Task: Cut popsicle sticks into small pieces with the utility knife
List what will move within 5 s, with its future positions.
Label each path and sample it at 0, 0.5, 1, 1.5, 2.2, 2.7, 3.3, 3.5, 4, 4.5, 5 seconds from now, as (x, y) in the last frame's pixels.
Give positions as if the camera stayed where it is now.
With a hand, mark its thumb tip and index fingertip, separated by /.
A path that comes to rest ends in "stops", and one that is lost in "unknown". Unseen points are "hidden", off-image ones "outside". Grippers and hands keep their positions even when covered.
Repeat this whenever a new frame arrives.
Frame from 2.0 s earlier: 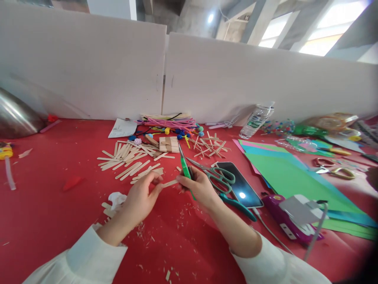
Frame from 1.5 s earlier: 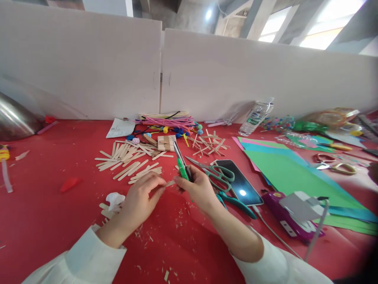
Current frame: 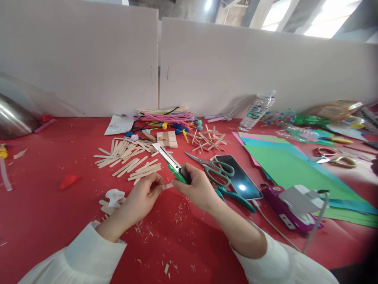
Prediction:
wooden popsicle stick: (167, 186) (164, 187) (167, 183) (164, 182) (166, 185) (165, 181) (167, 181) (166, 182) (166, 181) (163, 177) (159, 173)
left hand: (162, 185)/(161, 188) (160, 175)/(159, 180) (161, 182)/(163, 184) (158, 178)/(159, 183) (162, 180)/(161, 186) (153, 172)/(154, 179) (160, 180)/(162, 183) (160, 180)/(160, 182) (159, 180)/(160, 183) (162, 179)/(156, 170) (163, 176)/(162, 189)
right hand: (175, 181)/(182, 181) (174, 180)/(177, 177) (176, 177)/(182, 177) (168, 182)/(178, 181) (170, 183)/(178, 181) (172, 179)/(178, 176) (172, 181)/(180, 181) (171, 181)/(179, 181) (171, 181)/(179, 181) (175, 174)/(182, 174) (165, 183)/(173, 184)

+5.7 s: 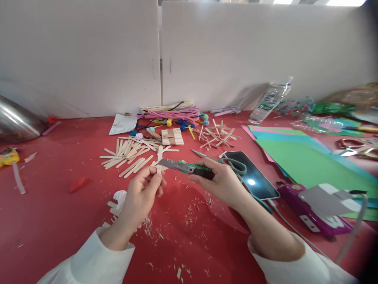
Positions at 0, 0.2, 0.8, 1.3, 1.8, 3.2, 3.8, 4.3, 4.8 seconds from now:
green and black utility knife: (194, 170) (195, 170) (196, 170) (194, 173) (187, 178) (189, 177) (186, 189) (211, 174) (245, 154)
wooden popsicle stick: (160, 160) (160, 160) (158, 159) (158, 160) (154, 158) (154, 158) (156, 159) (169, 181) (177, 196)
left hand: (162, 172)/(160, 181) (162, 172)/(160, 180) (160, 170)/(159, 179) (159, 172)/(159, 180) (158, 169)/(157, 173) (158, 168)/(158, 175) (158, 171)/(157, 179) (170, 185)/(166, 191) (173, 194)/(170, 201)
right hand: (189, 175)/(192, 171) (191, 176)/(192, 171) (192, 175)/(194, 169) (192, 177)/(191, 169) (183, 184)/(189, 187) (189, 181)/(189, 179) (180, 187)/(187, 196) (207, 167)/(205, 154) (223, 168)/(209, 157)

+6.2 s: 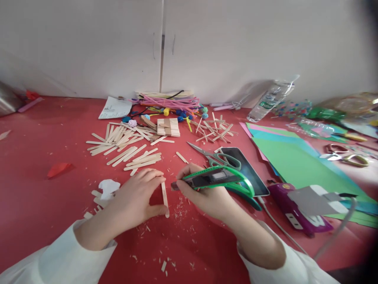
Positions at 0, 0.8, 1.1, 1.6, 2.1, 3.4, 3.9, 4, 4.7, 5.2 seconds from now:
green and black utility knife: (211, 179) (203, 197) (204, 195) (201, 193) (206, 193) (203, 200) (205, 201) (205, 200) (205, 207) (201, 194)
right hand: (180, 181)/(179, 183) (171, 187)/(170, 194) (170, 185)/(171, 194) (171, 185)/(171, 195) (174, 184)/(173, 191) (173, 190)/(173, 201) (175, 188)/(174, 197) (175, 189)/(174, 202) (172, 191)/(170, 199) (169, 189)/(167, 197)

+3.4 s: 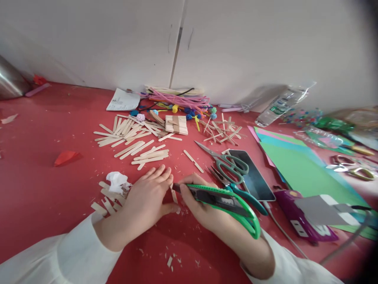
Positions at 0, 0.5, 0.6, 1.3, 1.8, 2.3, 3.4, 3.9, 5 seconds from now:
green and black utility knife: (216, 200) (218, 201) (218, 200) (217, 206) (213, 194) (219, 226) (213, 172) (218, 181) (210, 214)
right hand: (184, 187)/(184, 198) (187, 185)/(184, 194) (186, 187)/(185, 199) (183, 188)/(180, 195) (179, 185)/(176, 194) (182, 197)/(176, 202) (181, 177)/(182, 183) (185, 177)/(183, 183) (179, 194)/(174, 197)

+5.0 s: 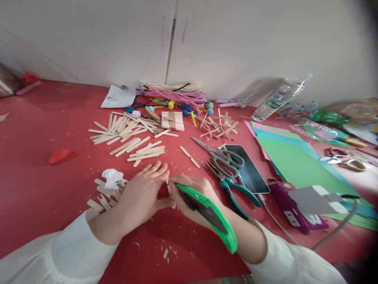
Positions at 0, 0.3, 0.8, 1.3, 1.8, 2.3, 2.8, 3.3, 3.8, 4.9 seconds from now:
green and black utility knife: (204, 207) (207, 175) (207, 166) (216, 172) (213, 192) (194, 215) (218, 179) (213, 190) (212, 200) (212, 181)
right hand: (174, 189)/(169, 192) (178, 173)/(177, 178) (181, 168)/(181, 173) (183, 170)/(183, 175) (178, 179)/(176, 189) (172, 192)/(168, 196) (180, 174)/(181, 179) (178, 179)/(176, 189) (178, 183)/(174, 189) (180, 174)/(179, 180)

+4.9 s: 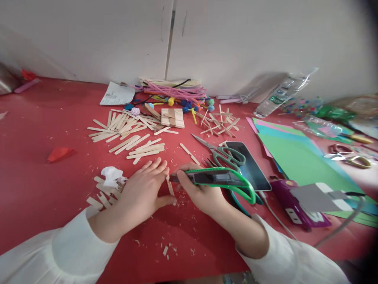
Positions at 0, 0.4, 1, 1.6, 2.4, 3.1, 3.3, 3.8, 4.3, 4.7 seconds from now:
green and black utility knife: (213, 178) (206, 197) (203, 171) (213, 197) (194, 162) (221, 204) (215, 185) (214, 189) stops
right hand: (180, 172)/(178, 178) (176, 182)/(173, 188) (178, 171)/(176, 181) (178, 179)/(174, 185) (171, 171)/(172, 181) (178, 185)/(172, 187) (179, 177)/(177, 186) (177, 177)/(176, 185) (176, 181)/(174, 187) (177, 180)/(174, 187)

